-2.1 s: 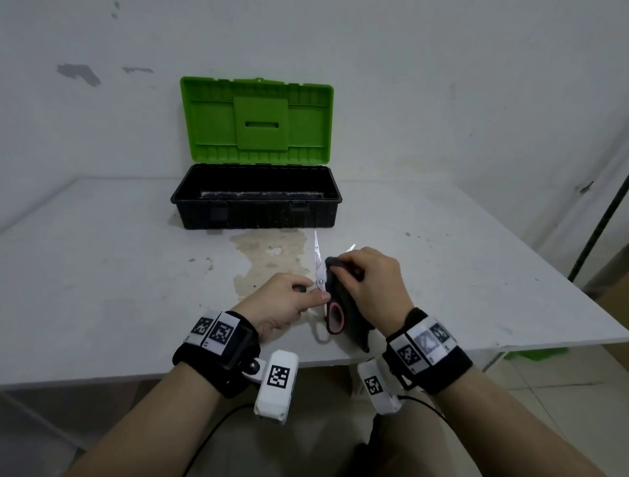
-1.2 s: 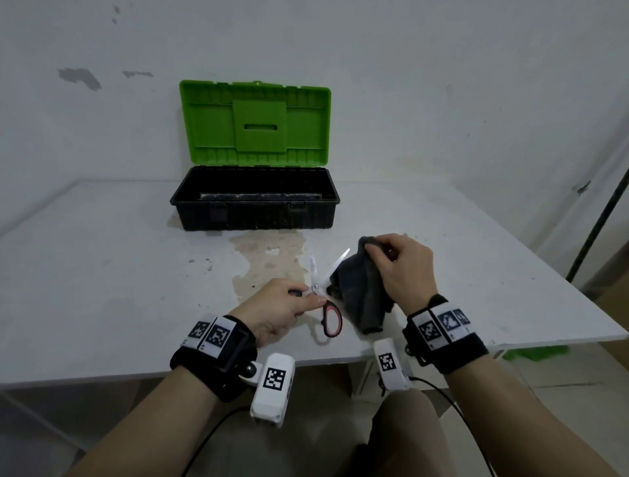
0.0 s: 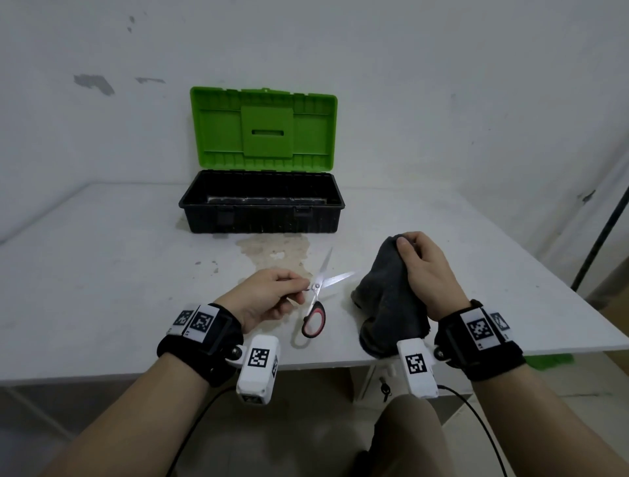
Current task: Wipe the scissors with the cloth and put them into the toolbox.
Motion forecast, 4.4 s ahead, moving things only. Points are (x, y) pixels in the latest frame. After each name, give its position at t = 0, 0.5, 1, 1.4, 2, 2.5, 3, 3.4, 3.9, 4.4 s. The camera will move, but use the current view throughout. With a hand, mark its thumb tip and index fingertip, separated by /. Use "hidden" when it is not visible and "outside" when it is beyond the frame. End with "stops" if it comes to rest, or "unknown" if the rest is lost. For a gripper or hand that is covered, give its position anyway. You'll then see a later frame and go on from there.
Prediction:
scissors with red and black handles: (317, 285) (310, 271) (303, 277) (313, 263) (326, 285) (330, 283) (328, 276) (329, 284) (331, 285) (332, 278)
dark gray cloth: (390, 298) (387, 300) (377, 302) (349, 310) (363, 299) (358, 312) (356, 314) (375, 296) (360, 306) (358, 313)
left hand: (306, 284)/(308, 289) (303, 265)/(303, 267) (300, 252)/(304, 269) (316, 264)/(318, 278) (321, 272)/(319, 287) (324, 268)/(323, 282) (326, 268)/(327, 283) (324, 272)/(323, 288) (325, 271)/(324, 287) (329, 269)/(329, 285)
right hand: (401, 238)/(393, 242) (397, 241)/(389, 247) (382, 248)/(379, 246) (332, 278)/(332, 260) (365, 251)/(363, 248) (345, 269)/(341, 267) (341, 276)/(338, 274) (382, 246)/(379, 245) (356, 261)/(353, 262) (343, 270)/(342, 270)

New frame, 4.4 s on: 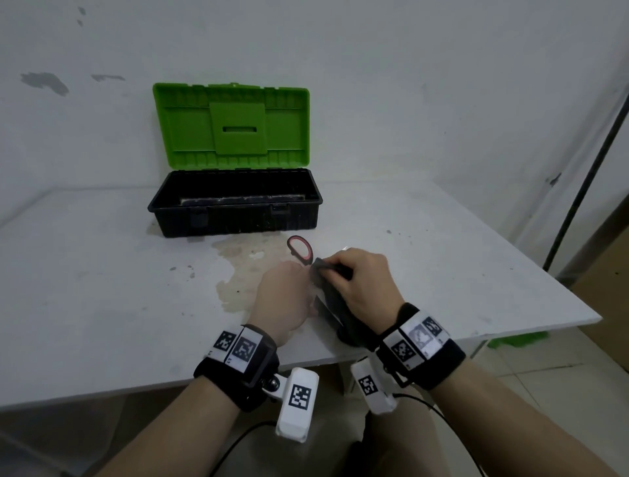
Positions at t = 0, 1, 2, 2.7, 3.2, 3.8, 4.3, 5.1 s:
scissors with red and black handles: (312, 275) (314, 285) (313, 291) (304, 306) (310, 293) (309, 296) (310, 296) (320, 284)
dark gray cloth: (339, 309) (350, 314) (348, 311) (351, 319) (364, 307) (351, 323) (347, 322) (349, 305)
left hand: (307, 266)/(308, 283) (310, 270)/(314, 284) (292, 251)/(307, 265) (284, 254)/(294, 277) (284, 255)/(293, 272) (291, 256)/(303, 270) (283, 258)/(298, 274) (279, 257)/(295, 272)
right hand: (322, 267)/(321, 267) (329, 269)/(321, 256) (322, 272)/(317, 264) (329, 281)/(325, 274) (347, 263)/(339, 257) (317, 278)/(318, 278) (315, 284)/(316, 280) (334, 266)/(333, 265)

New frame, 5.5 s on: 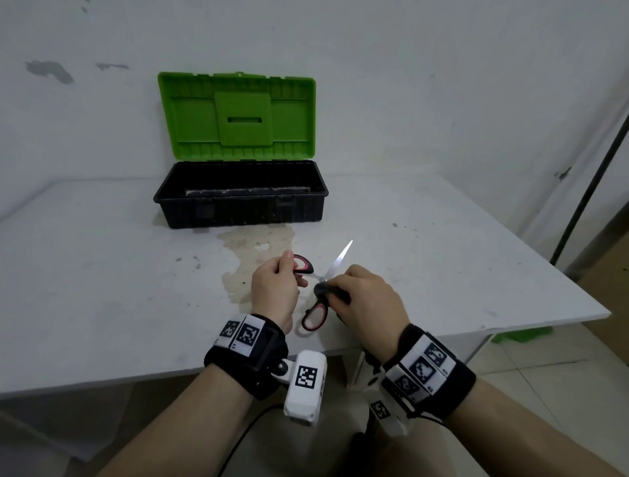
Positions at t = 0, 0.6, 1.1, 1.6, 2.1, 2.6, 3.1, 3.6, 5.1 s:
scissors with red and black handles: (322, 279) (324, 273) (297, 254) (312, 259) (338, 263) (328, 259) (304, 260) (303, 273) (316, 284)
dark gray cloth: (336, 294) (365, 304) (388, 314) (356, 327) (351, 317) (344, 310) (367, 313) (365, 316) (367, 289)
left hand: (285, 251)/(302, 263) (283, 248)/(297, 260) (252, 241)/(271, 249) (273, 246)/(278, 251) (316, 277)/(314, 249) (313, 282)/(315, 268) (310, 274)/(313, 274) (318, 287)/(309, 292) (330, 297)/(316, 305)
right hand: (322, 288)/(323, 287) (348, 261)/(347, 261) (390, 259)/(389, 262) (325, 285)/(323, 289) (332, 266)/(331, 282) (331, 262)/(326, 270) (342, 267)/(340, 273) (342, 272)/(340, 279) (364, 240)/(363, 240)

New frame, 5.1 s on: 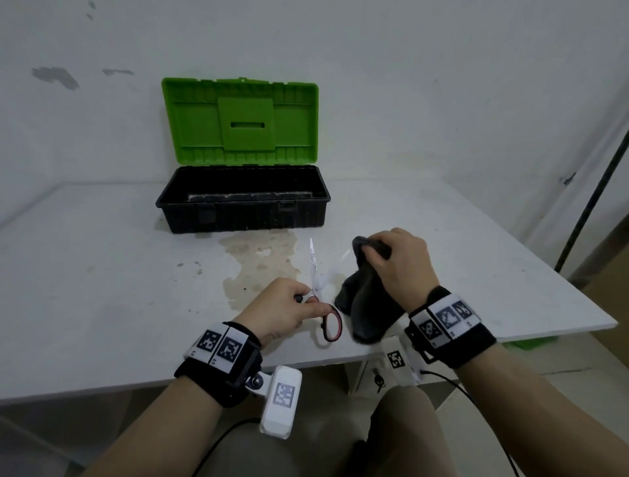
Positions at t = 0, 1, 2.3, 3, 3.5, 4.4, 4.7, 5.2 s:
scissors with red and black handles: (317, 291) (323, 285) (307, 279) (309, 293) (315, 305) (315, 297) (314, 298) (318, 302)
dark gray cloth: (369, 296) (355, 311) (348, 312) (356, 300) (356, 307) (342, 320) (362, 304) (361, 290)
left hand: (331, 304)/(317, 313) (338, 306)/(312, 313) (313, 301)/(292, 296) (315, 315)/(285, 302) (321, 316)/(298, 317) (322, 311)/(301, 312) (320, 310)/(297, 312) (325, 313)/(298, 317)
right hand: (366, 247)/(365, 246) (339, 274)/(335, 273) (329, 285)/(322, 275) (343, 254)/(341, 250) (342, 258)/(340, 257) (325, 280)/(322, 276) (346, 259)/(345, 257) (356, 236)/(356, 238)

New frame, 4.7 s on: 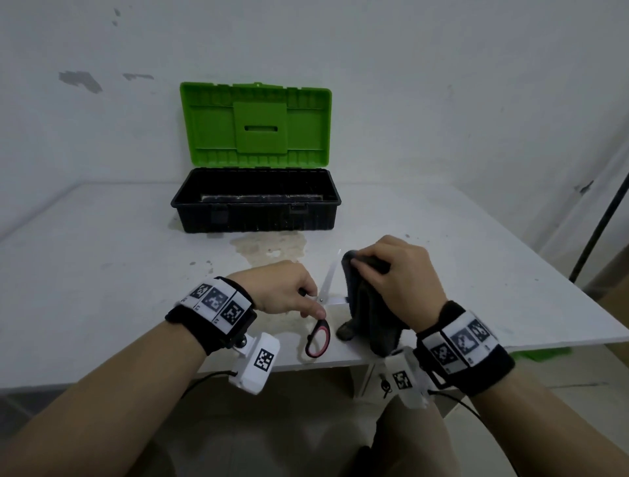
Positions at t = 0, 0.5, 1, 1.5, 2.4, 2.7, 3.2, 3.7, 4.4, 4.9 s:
scissors with red and black handles: (323, 300) (326, 304) (329, 285) (341, 271) (344, 269) (340, 271) (343, 269) (343, 275) (346, 271) (339, 270)
dark gray cloth: (371, 308) (370, 294) (352, 321) (353, 316) (357, 320) (364, 319) (383, 314) (365, 333) (359, 326) (366, 321)
left hand: (329, 312)/(306, 314) (334, 315)/(306, 318) (314, 291)/(326, 288) (320, 271)/(320, 284) (320, 266)/(320, 279) (317, 270)/(317, 281) (311, 266)/(313, 276) (313, 269)/(313, 280) (320, 268)/(320, 281) (308, 266)/(309, 277)
right hand: (356, 262)/(354, 261) (366, 240)/(367, 242) (343, 291)/(336, 283) (338, 275)/(336, 276) (342, 273)/(343, 278) (350, 271)/(353, 278) (385, 260)/(375, 251) (350, 299)/(340, 296) (350, 281)/(344, 275) (364, 277)/(361, 277)

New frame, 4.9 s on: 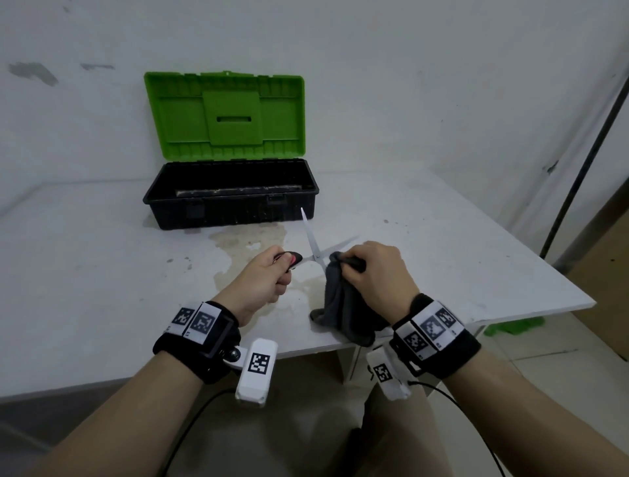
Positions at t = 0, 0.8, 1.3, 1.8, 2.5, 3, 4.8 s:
scissors with red and black handles: (318, 257) (310, 219) (314, 214) (311, 209) (310, 212) (294, 211) hidden
dark gray cloth: (346, 305) (373, 247) (384, 253) stops
left hand: (287, 255)/(289, 266) (283, 228)/(289, 236) (290, 225)/(298, 233) (292, 237)/(297, 240) (301, 241)/(308, 245) (263, 228)/(261, 229) (153, 190)/(156, 187)
right hand: (343, 263)/(340, 263) (373, 217)/(373, 209) (333, 225)/(331, 236) (326, 227)/(323, 224) (308, 231)/(317, 236) (291, 223)/(307, 245) (184, 197)/(192, 194)

